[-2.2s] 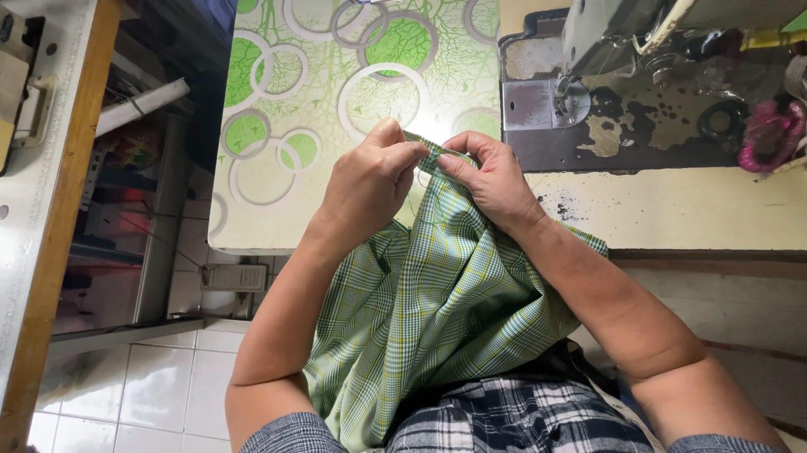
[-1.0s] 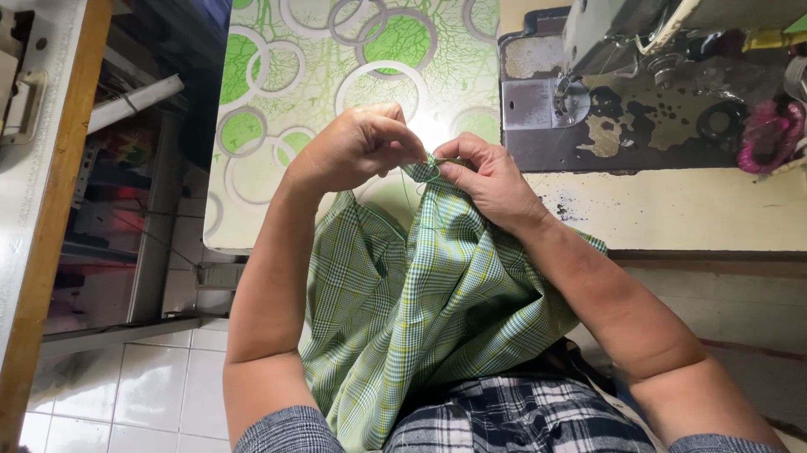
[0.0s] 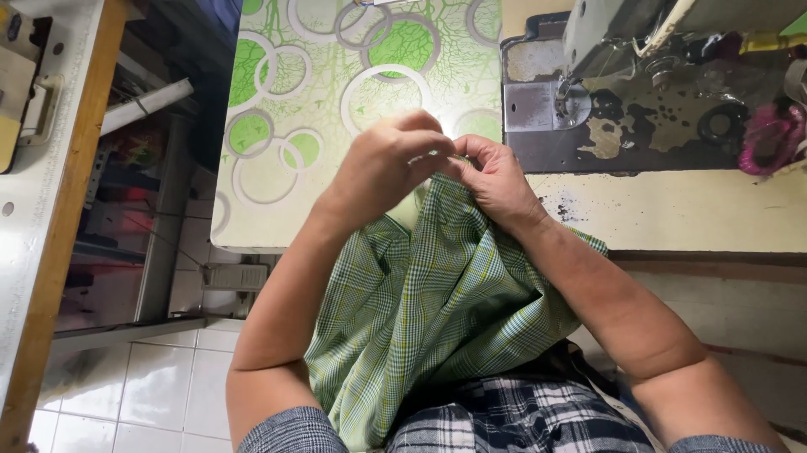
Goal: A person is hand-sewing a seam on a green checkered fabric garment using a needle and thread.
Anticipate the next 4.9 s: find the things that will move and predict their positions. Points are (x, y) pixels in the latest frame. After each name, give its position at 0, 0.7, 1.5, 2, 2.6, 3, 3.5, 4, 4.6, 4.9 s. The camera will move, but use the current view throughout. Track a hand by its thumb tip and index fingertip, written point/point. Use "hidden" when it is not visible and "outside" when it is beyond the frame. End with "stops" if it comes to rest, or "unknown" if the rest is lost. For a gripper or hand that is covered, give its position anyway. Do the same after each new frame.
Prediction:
green checkered garment: (431, 296) (440, 295) (441, 297) (431, 287) (443, 311) (452, 344) (395, 256) (379, 260) (389, 260) (389, 255)
left hand: (449, 159)/(449, 153) (421, 200)/(425, 187) (347, 275)/(350, 261) (413, 348)/(416, 349) (400, 322)/(401, 322) (332, 327)/(350, 332) (344, 40)/(344, 45) (384, 120)/(387, 115) (432, 160)/(433, 156) (427, 162)/(431, 152)
right hand: (432, 161)/(434, 160) (439, 157)/(442, 156) (447, 155)/(449, 156) (445, 155)/(447, 162) (491, 181)/(503, 195) (608, 292)/(579, 238) (447, 119)/(447, 119) (453, 129)/(455, 132) (448, 140)/(445, 126) (447, 152)/(446, 148)

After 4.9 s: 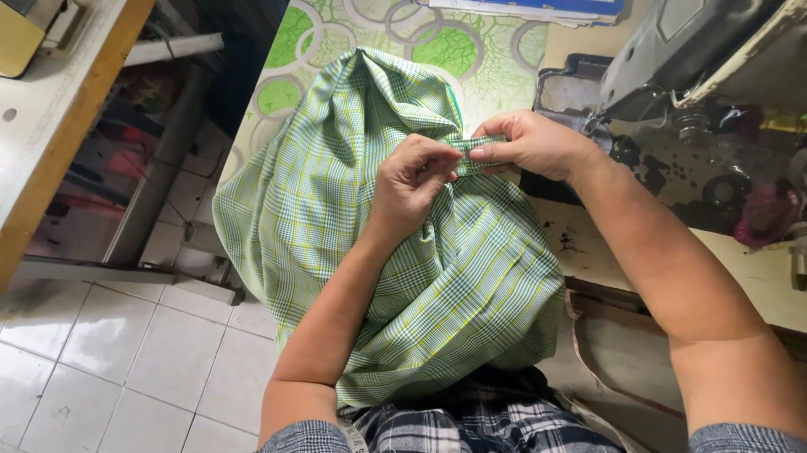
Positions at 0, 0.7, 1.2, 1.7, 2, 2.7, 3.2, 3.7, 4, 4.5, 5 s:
left hand: (453, 162)/(459, 153) (459, 173)/(462, 168) (455, 175)/(461, 171) (455, 175)/(462, 171) (455, 176)/(461, 171) (457, 171)/(463, 164) (459, 170)/(463, 165) (458, 168)/(449, 154) (471, 158)/(467, 144) (502, 122)/(501, 125) (470, 141)/(466, 142)

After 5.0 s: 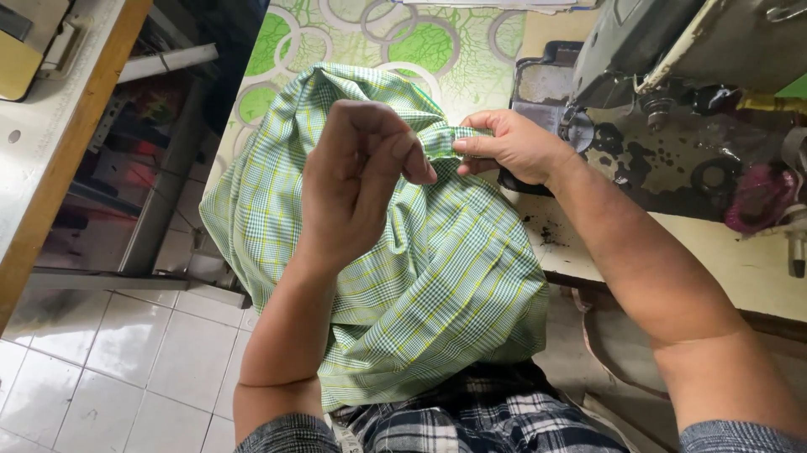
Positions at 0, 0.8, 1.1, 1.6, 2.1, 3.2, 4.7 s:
green checkered garment: (382, 245) (383, 236) (377, 234) (376, 233) (375, 232) (372, 232) (368, 235)
left hand: (401, 136)/(399, 138) (353, 175)/(353, 178) (444, 172)/(451, 161) (435, 167)/(443, 157) (434, 171)/(443, 162) (430, 169)/(436, 157) (430, 158)/(429, 151)
right hand: (454, 144)/(450, 139) (449, 141)/(451, 141) (450, 148)/(451, 145) (445, 150)/(444, 150) (442, 153)/(441, 152) (441, 145)/(435, 148) (442, 143)/(436, 147)

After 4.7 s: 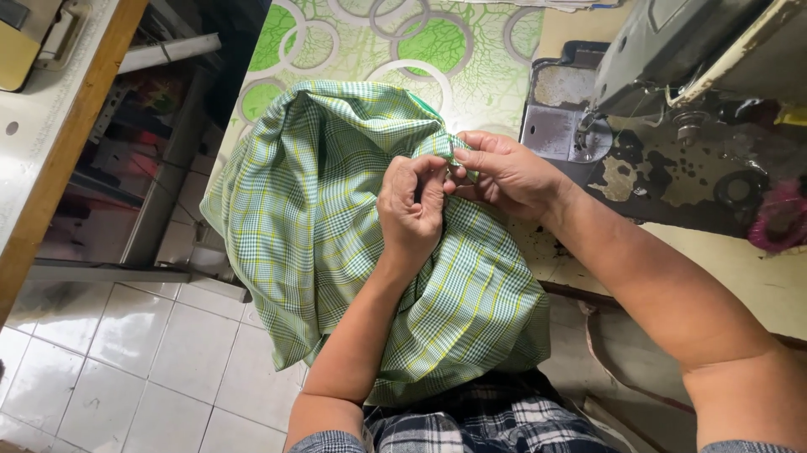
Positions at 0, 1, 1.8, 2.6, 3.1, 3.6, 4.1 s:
left hand: (443, 168)/(442, 161) (443, 176)/(440, 182) (446, 170)/(442, 174) (472, 167)/(457, 162) (445, 122)/(452, 119) (505, 191)/(523, 200) (431, 266)/(431, 257)
right hand: (455, 151)/(448, 154) (458, 154)/(450, 158) (456, 162)/(447, 161) (452, 162)/(448, 159) (453, 162)/(449, 156) (513, 149)/(487, 153) (455, 160)/(457, 151)

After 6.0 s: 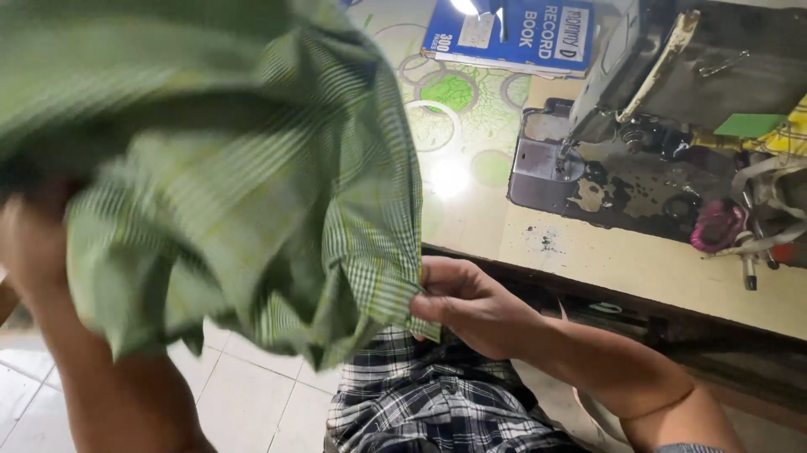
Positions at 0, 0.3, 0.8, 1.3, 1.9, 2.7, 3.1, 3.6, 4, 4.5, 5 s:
green checkered garment: (246, 182) (346, 140) (389, 97) (401, 99) (404, 83) (411, 94) (414, 94) (415, 97) (414, 96) (415, 88) (408, 92)
right hand: (405, 296)/(382, 288) (423, 219)/(412, 217) (475, 167)/(472, 159) (498, 122)/(496, 108) (510, 116)/(516, 119) (503, 123)/(508, 119) (504, 125)/(512, 120) (507, 129)/(512, 117) (507, 131)/(510, 116) (508, 120)/(516, 112) (510, 128)/(514, 117)

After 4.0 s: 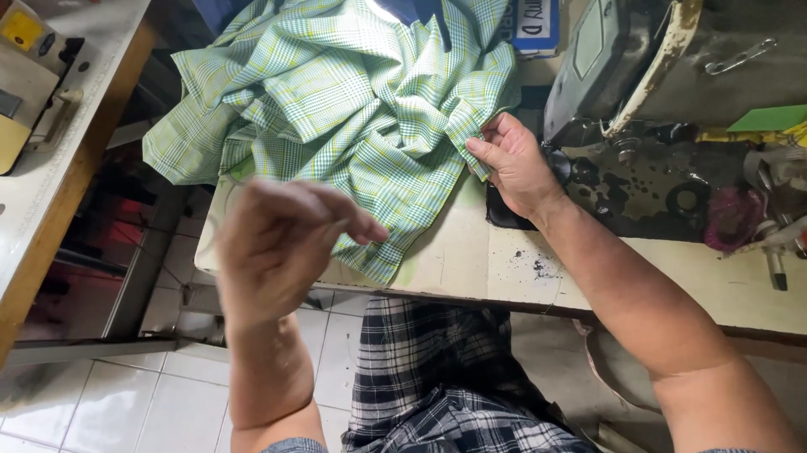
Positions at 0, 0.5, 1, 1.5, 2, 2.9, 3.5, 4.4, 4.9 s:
green checkered garment: (353, 120) (350, 114) (344, 118) (341, 118) (337, 124) (340, 123) (347, 117) (358, 115) (359, 121)
needle with green thread: hidden hidden hidden hidden hidden hidden hidden (441, 142) (328, 144)
left hand: (339, 223)/(317, 221) (448, 133)/(455, 129) (449, 142)/(457, 140) (445, 146)/(457, 147) (441, 151)/(455, 156) (453, 147)/(461, 128) (445, 146)/(452, 140) (418, 143)/(422, 145) (260, 164)/(260, 172)

